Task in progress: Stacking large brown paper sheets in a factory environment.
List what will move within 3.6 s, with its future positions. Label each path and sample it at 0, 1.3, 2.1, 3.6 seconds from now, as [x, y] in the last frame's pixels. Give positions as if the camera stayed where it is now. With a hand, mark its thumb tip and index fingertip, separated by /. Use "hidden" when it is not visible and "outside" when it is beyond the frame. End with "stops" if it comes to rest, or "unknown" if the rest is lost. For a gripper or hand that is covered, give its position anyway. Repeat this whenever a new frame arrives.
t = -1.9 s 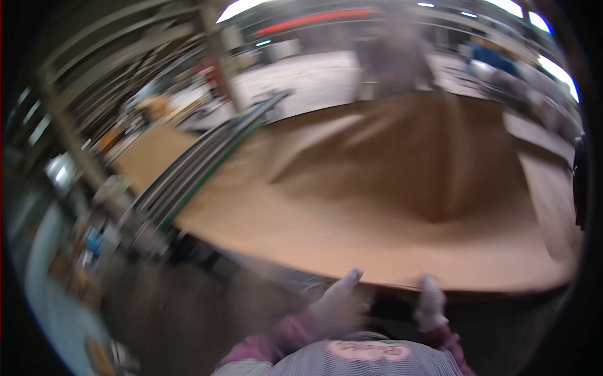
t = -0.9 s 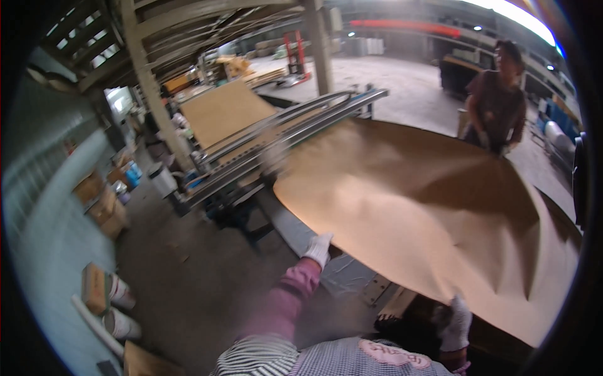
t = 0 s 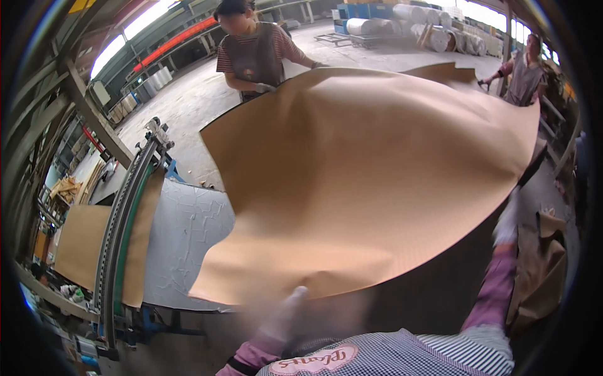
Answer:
large brown paper sheet: [367, 174] [357, 163] stops
large brown paper sheet: [141, 235] [167, 263] [178, 247] [203, 222]
left hand: [293, 292]/[298, 285] [190, 320]/[186, 330] [120, 297]/[128, 286] [284, 287]/[293, 285]
right hand: [501, 194]/[493, 196] [301, 340]/[305, 340] [238, 327]/[242, 320] [316, 291]/[309, 284]

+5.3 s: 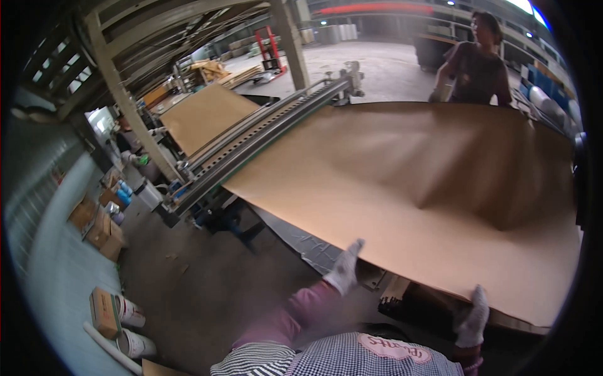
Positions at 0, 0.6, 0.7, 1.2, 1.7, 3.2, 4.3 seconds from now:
large brown paper sheet: [424, 197] [403, 191] [405, 192] [445, 203] [506, 242] [508, 233] [508, 233]
large brown paper sheet: hidden hidden hidden hidden [329, 154] [292, 180] [370, 173]
left hand: [362, 241]/[375, 242] [313, 227]/[308, 229] [313, 227]/[309, 229] [336, 226]/[331, 223] [417, 293]/[419, 296] [279, 232]/[279, 234] [281, 190]/[288, 192]
right hand: [479, 288]/[475, 284] [534, 285]/[528, 284] [536, 283]/[532, 281] [552, 294]/[552, 284] [512, 338]/[506, 337] [332, 307]/[333, 308] [402, 310]/[406, 295]

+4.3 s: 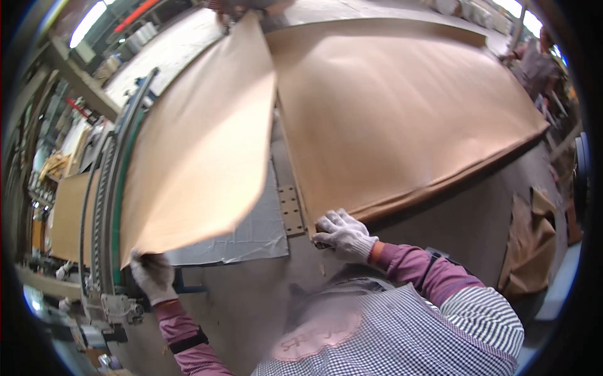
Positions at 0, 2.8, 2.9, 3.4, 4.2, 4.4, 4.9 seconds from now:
large brown paper sheet: [207, 150] [295, 126] [308, 118] [326, 110] [395, 107] [403, 114] [398, 103]
left hand: [134, 249]/[139, 245] [209, 234]/[220, 224] [214, 230]/[227, 219] [181, 235]/[185, 232] [273, 219]/[268, 208] [312, 216]/[310, 213] [319, 220]/[323, 224]
right hand: [329, 252]/[319, 236] [328, 212]/[318, 222] [298, 222]/[291, 230] [273, 205]/[264, 207] [531, 142]/[523, 135] [470, 179]/[463, 177] [455, 160]/[453, 164]

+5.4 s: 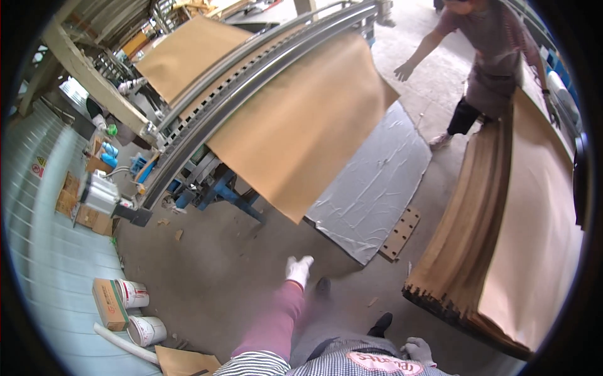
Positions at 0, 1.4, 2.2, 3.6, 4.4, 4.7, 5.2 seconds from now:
large brown paper sheet: [306, 127] [430, 87] [533, 198] [522, 219] [507, 197] [497, 179] [511, 202]
left hand: [309, 258]/[295, 256] [298, 157]/[325, 144] [498, 326]/[496, 308] [422, 256]/[429, 252] [427, 252]/[424, 250] [384, 216]/[368, 212] [372, 225]/[365, 217]
right hand: [407, 347]/[408, 342] [500, 316]/[508, 296] [487, 363]/[503, 332] [510, 332]/[491, 337] [515, 304]/[504, 313] [539, 319]/[527, 325] [537, 328]/[527, 334]

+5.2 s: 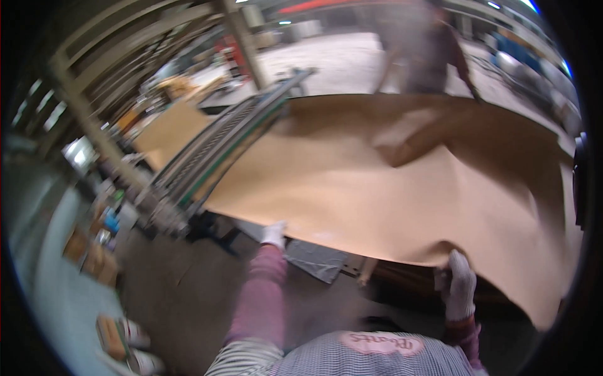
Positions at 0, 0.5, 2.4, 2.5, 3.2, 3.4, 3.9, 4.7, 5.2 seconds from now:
large brown paper sheet: [396, 179] [455, 206] [483, 211] stops
large brown paper sheet: hidden [245, 163] [234, 173] [234, 169] [281, 153] [322, 169] [400, 187] [410, 179] [368, 176]
left hand: [269, 228]/[268, 226] [327, 258]/[332, 254] [227, 222]/[236, 223] [220, 210]/[230, 211] [204, 195]/[216, 195] [234, 217]/[247, 216] [308, 246]/[321, 251] [332, 261]/[342, 261] [300, 235]/[307, 237]

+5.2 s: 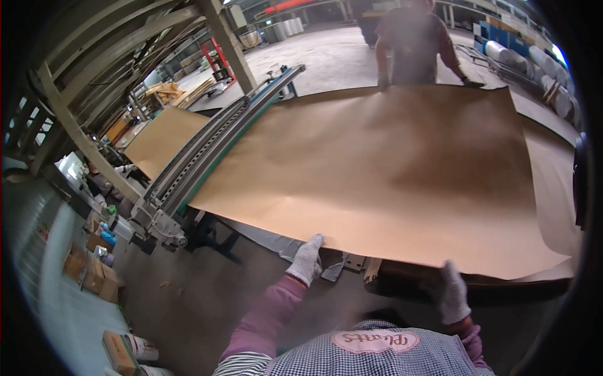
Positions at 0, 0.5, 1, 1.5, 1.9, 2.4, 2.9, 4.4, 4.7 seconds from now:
large brown paper sheet: [386, 174] [428, 178] [438, 171] [456, 182] [493, 206] [492, 201] [474, 187] stops
large brown paper sheet: hidden hidden hidden hidden hidden [249, 165] [249, 165] [277, 173] [296, 160]
left hand: [316, 235]/[323, 237] [287, 236]/[291, 233] [274, 223]/[276, 221] [273, 222]/[272, 221] [304, 232]/[307, 231] [366, 270]/[366, 273] [308, 277]/[312, 279] [223, 216]/[238, 214] [242, 210]/[256, 206]
right hand: [444, 261]/[430, 262] [394, 253]/[385, 258] [477, 241]/[466, 242] [503, 240]/[490, 247] unknown

